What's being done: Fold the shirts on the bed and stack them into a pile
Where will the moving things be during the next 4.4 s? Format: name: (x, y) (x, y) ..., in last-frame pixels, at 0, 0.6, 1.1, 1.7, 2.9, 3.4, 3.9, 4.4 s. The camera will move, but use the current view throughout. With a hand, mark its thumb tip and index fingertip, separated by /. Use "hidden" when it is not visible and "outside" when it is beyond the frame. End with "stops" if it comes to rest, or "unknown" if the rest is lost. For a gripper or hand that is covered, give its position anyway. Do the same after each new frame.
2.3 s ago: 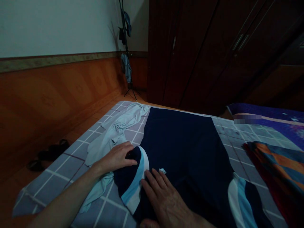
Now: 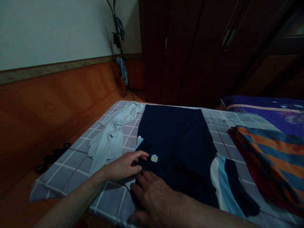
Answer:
navy polo shirt with blue and white striped sleeves: (177, 155) (178, 157) (179, 158) (174, 156) (169, 159) (168, 158) (169, 155) (166, 150)
left hand: (139, 169)/(150, 157) (144, 163)/(143, 145) (148, 157)/(148, 140) outside/(187, 195) (161, 182)/(171, 170) (182, 214)/(195, 198) (224, 201)/(230, 195) (221, 201)/(228, 184)
right hand: (131, 222)/(133, 190) (146, 212)/(142, 205) (143, 214)/(142, 208) (226, 167)/(221, 156) outside/(182, 209) (232, 210)/(228, 196) (257, 203)/(265, 216) (236, 166)/(236, 161)

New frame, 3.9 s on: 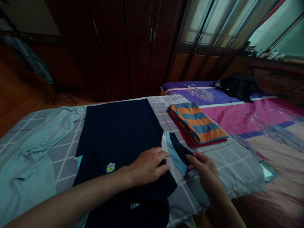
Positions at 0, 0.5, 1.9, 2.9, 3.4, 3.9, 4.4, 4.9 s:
navy polo shirt with blue and white striped sleeves: (123, 155) (121, 150) stops
left hand: (169, 168)/(172, 159) (170, 166)/(172, 151) (175, 181)/(179, 159) (175, 181)/(177, 160) (171, 160)/(175, 147) (164, 142)/(159, 130) (154, 132)/(158, 132) (154, 139)/(161, 137)
right hand: (185, 154)/(190, 159) (173, 135)/(173, 131) (177, 140)/(181, 142) (180, 158)/(185, 163) (192, 148)/(193, 143) (174, 168)/(167, 152) (182, 166)/(179, 164) (189, 168)/(183, 163)

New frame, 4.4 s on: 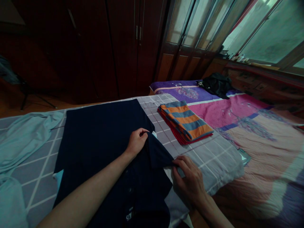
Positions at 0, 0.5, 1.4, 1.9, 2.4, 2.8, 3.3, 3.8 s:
navy polo shirt with blue and white striped sleeves: (109, 156) (110, 156) (111, 157) (111, 157) (112, 157) (121, 156) (121, 156) (123, 159)
left hand: (146, 134)/(150, 133) (147, 140)/(154, 138) (154, 146)/(157, 138) (153, 154)/(155, 133) (152, 149)/(152, 132) (92, 153)/(94, 137) (77, 172)/(78, 155) (89, 202)/(82, 211)
right hand: (176, 165)/(173, 164) (182, 166)/(177, 162) (162, 156)/(158, 141) (152, 151)/(152, 132) (151, 138)/(149, 127) (144, 136)/(144, 123) (141, 147)/(139, 133) (140, 147)/(139, 135)

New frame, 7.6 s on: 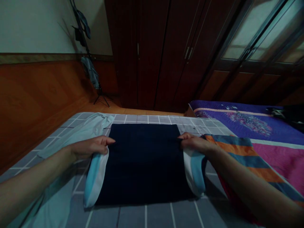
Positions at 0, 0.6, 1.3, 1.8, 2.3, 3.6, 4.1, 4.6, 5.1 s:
navy polo shirt with blue and white striped sleeves: (145, 165) (145, 153) (146, 153) (145, 152) (144, 203) (148, 186) (148, 184) (146, 188) (146, 188)
left hand: (109, 153)/(118, 148) (120, 132)/(125, 129) (121, 141)/(125, 132) (104, 182)/(118, 182) (102, 222)/(108, 222) (140, 157)/(139, 151) (136, 164)/(134, 158) (142, 164)/(136, 163) (131, 160)/(138, 152)

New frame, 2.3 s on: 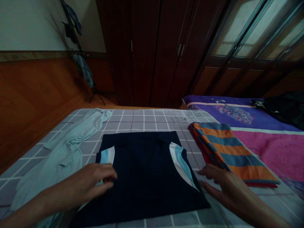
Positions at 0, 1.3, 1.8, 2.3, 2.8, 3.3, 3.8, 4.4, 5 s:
navy polo shirt with blue and white striped sleeves: (142, 174) (144, 163) (144, 160) (143, 164) (143, 164) (143, 166) stops
left hand: (109, 187)/(114, 188) (137, 142)/(137, 138) (134, 146)/(132, 143) (139, 147)/(134, 148) (130, 145)/(136, 138) (134, 137)/(138, 138) (131, 140)/(130, 143) (133, 137)/(129, 141) (137, 139)/(139, 135)
right hand: (201, 184)/(196, 178) (155, 139)/(153, 138) (156, 140)/(155, 142) (156, 145)/(153, 146) (157, 146)/(156, 146) (154, 136)/(154, 134) (159, 138)/(161, 143) (160, 138)/(162, 143) (163, 132)/(167, 131)

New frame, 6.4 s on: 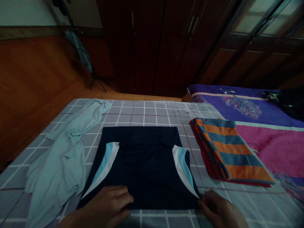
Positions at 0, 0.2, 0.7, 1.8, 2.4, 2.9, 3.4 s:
left hand: (128, 206)/(132, 204) (115, 153)/(118, 150) (116, 140)/(115, 139) (131, 162)/(134, 143) (121, 198)/(130, 167) (123, 220)/(141, 193) (127, 218)/(139, 182)
right hand: (201, 198)/(204, 207) (191, 170)/(192, 169) (165, 153)/(169, 141) (150, 142)/(152, 130) (158, 181)/(157, 160) (169, 200)/(163, 178) (194, 186)/(194, 172)

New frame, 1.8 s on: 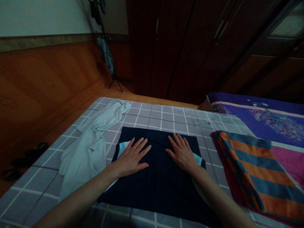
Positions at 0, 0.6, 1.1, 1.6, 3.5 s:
navy polo shirt with blue and white striped sleeves: (157, 170) (157, 170) (157, 170) (157, 170) (133, 162)
left hand: (147, 167)/(151, 147) (136, 201)/(148, 172) (137, 224)/(157, 202) (144, 225)/(157, 190) (114, 151)/(116, 149)
right hand: (167, 149)/(169, 137) (174, 194)/(175, 170) (185, 218)/(181, 192) (216, 209)/(215, 192) (107, 183)/(111, 157)

